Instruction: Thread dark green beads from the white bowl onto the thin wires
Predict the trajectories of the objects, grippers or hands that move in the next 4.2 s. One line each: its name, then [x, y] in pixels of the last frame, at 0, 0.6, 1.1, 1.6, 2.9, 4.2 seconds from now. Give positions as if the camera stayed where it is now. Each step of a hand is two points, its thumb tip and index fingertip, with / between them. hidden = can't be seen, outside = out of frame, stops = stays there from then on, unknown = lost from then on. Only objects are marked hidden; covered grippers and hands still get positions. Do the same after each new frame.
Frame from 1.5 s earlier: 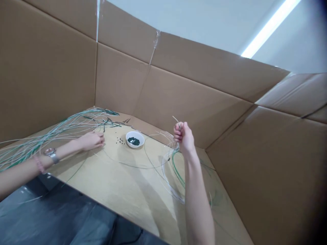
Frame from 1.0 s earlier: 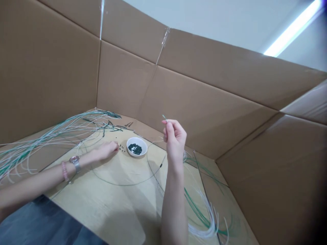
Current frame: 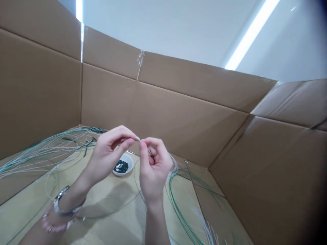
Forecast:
pair of thin green and white wires: [139, 192] [131, 187] [133, 188] [133, 183] [133, 191] [134, 191]
small dark green bead: hidden hidden hidden [133, 146] [136, 149] [139, 149]
left hand: [135, 139]/[138, 142] [133, 139]/[133, 144] [133, 141]/[135, 142] [136, 143]/[133, 142] [138, 150]/[137, 146] [139, 149]/[141, 148]
right hand: [141, 142]/[140, 144] [134, 144]/[134, 147] [139, 147]/[140, 147] [144, 155]/[143, 154] [141, 156]/[140, 153] [143, 155]/[140, 153]

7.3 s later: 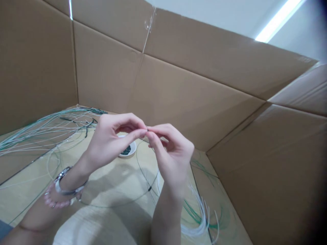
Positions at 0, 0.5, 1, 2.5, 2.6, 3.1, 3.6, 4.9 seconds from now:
pair of thin green and white wires: [148, 191] [150, 189] [150, 191] [148, 187] [147, 187] [144, 175] [140, 174] [143, 177]
left hand: [147, 130]/[145, 134] [148, 126]/[146, 128] [143, 131]/[141, 133] [144, 132]/[144, 131] [142, 129]/[141, 131] [137, 125]/[136, 127] [144, 124]/[142, 127] unknown
right hand: [147, 132]/[145, 131] [146, 124]/[145, 129] [141, 130]/[142, 134] [143, 131]/[144, 134] [145, 132]/[144, 135] [138, 135]/[136, 125] [145, 120]/[144, 127] [149, 122]/[148, 125]

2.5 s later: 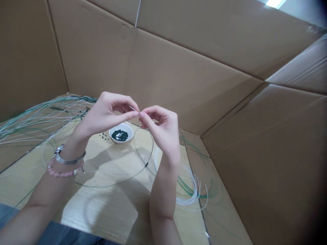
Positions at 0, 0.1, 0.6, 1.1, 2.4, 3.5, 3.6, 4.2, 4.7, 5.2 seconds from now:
pair of thin green and white wires: [145, 167] [144, 166] [141, 156] [137, 155] [139, 158] [143, 168] [144, 168] [145, 170] stops
small dark green bead: hidden hidden hidden hidden hidden [133, 118] [133, 121] [133, 122] [137, 122] [142, 124]
left hand: [139, 115]/[139, 114] [137, 112]/[136, 114] [132, 108]/[131, 110] [139, 107]/[137, 109] unknown
right hand: [138, 113]/[139, 117] [140, 114]/[140, 118] [134, 118]/[131, 109] [139, 101]/[139, 109] [144, 103]/[143, 107] [146, 130]/[149, 127] [148, 130]/[151, 131] [152, 129]/[150, 134] [155, 126]/[154, 131] [149, 127]/[143, 129]

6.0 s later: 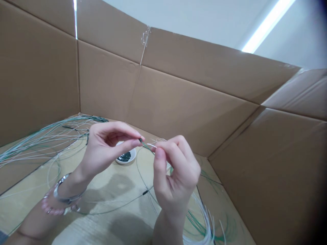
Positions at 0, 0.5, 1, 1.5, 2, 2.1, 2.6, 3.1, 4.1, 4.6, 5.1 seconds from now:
pair of thin green and white wires: [143, 195] [143, 194] [143, 195] [143, 195] [143, 196] [143, 196] [143, 194] [141, 189] stops
left hand: [142, 142]/[142, 138] [144, 144]/[144, 139] [144, 144]/[144, 141] [143, 145]/[144, 142] [141, 144]/[145, 143] [141, 145]/[145, 143] [138, 141]/[140, 138] [138, 137]/[140, 137] [140, 134]/[139, 137] [139, 135]/[139, 138] [139, 138]/[140, 139]
right hand: [158, 148]/[151, 152] [153, 146]/[148, 153] [153, 147]/[148, 153] [153, 148]/[148, 154] [152, 147]/[147, 153] [151, 146]/[146, 152] [143, 139]/[140, 146] [142, 137]/[142, 141] stops

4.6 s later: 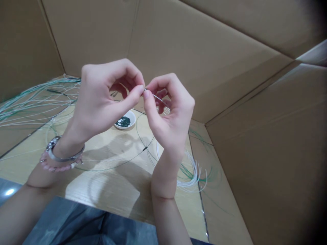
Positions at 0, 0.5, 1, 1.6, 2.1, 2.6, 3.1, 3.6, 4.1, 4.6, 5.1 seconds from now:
pair of thin green and white wires: [143, 151] [143, 151] [145, 151] [138, 137] [131, 131] [136, 131] [144, 127] [152, 128] [147, 124] [145, 124] [148, 122]
left hand: [142, 90]/[142, 92] [142, 93]/[143, 94] [143, 90]/[143, 92] [112, 58]/[113, 62] [81, 35]/[88, 36] [134, 101]/[141, 91] [137, 111]/[135, 115] [128, 100]/[125, 105] [127, 80]/[123, 86] [124, 78]/[121, 83] [122, 80]/[118, 85]
right hand: [147, 89]/[147, 96] [147, 90]/[146, 97] [148, 91]/[148, 97] [146, 129]/[144, 132] [139, 127]/[138, 130] [142, 119]/[142, 121] [143, 113]/[142, 116] [146, 112]/[146, 115] [146, 109]/[140, 111] [146, 124]/[140, 104] [147, 115]/[150, 103]

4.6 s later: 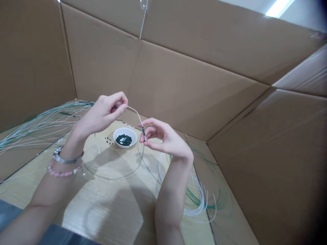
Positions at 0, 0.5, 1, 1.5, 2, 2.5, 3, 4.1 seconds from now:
pair of thin green and white wires: [144, 145] [146, 142] [146, 143] [146, 143] [145, 142] [148, 144] [151, 153] [149, 157]
left hand: [127, 107]/[124, 111] [125, 108]/[122, 112] [124, 107]/[121, 111] [124, 107]/[120, 111] [124, 106]/[121, 110] [135, 119]/[134, 121] [134, 123]/[130, 131] [114, 131]/[113, 130]
right hand: [145, 145]/[139, 127] [146, 137]/[148, 126] [145, 137]/[146, 129] [145, 139]/[149, 131] [145, 138]/[151, 132] [136, 117]/[135, 119] [132, 121]/[132, 120] [150, 110]/[151, 115]

